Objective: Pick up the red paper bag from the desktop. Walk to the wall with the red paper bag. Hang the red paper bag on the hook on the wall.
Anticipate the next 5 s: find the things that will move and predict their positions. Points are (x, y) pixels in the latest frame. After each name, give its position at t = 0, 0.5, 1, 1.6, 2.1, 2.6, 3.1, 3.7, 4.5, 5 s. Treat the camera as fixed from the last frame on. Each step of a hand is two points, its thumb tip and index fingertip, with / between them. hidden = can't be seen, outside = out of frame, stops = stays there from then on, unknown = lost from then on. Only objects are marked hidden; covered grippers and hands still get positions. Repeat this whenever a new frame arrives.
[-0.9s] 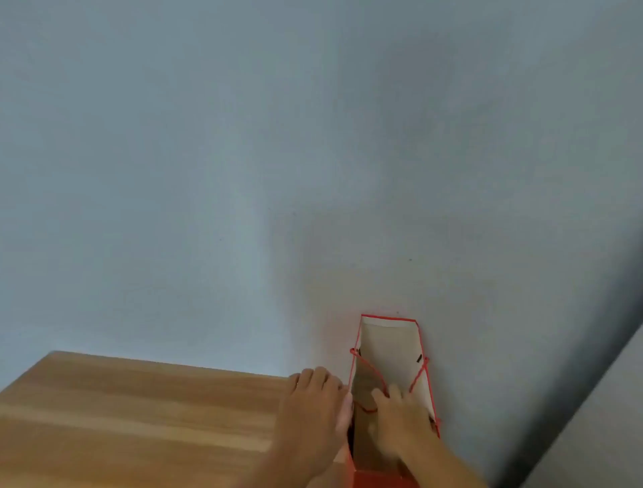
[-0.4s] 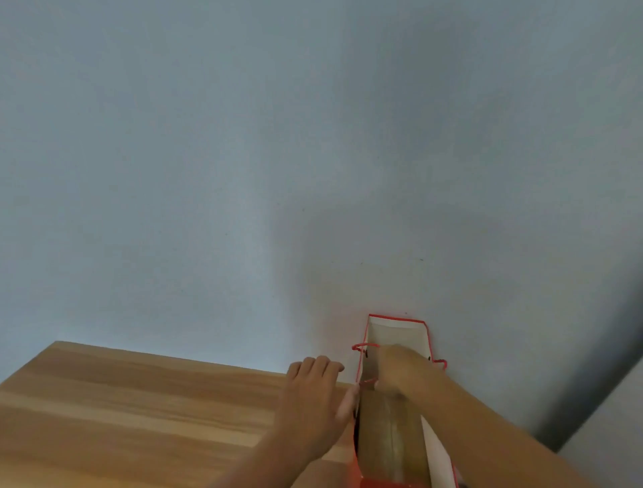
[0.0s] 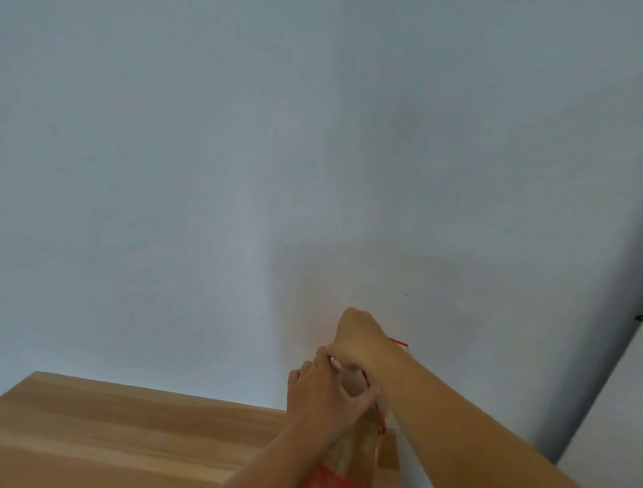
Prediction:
red paper gift bag: (360, 443) (249, 466) outside hidden hidden hidden hidden outside outside outside
left hand: (378, 378)/(343, 356) (229, 361)/(232, 353) outside unknown
right hand: (332, 354)/(341, 350) (248, 374)/(256, 376) outside unknown

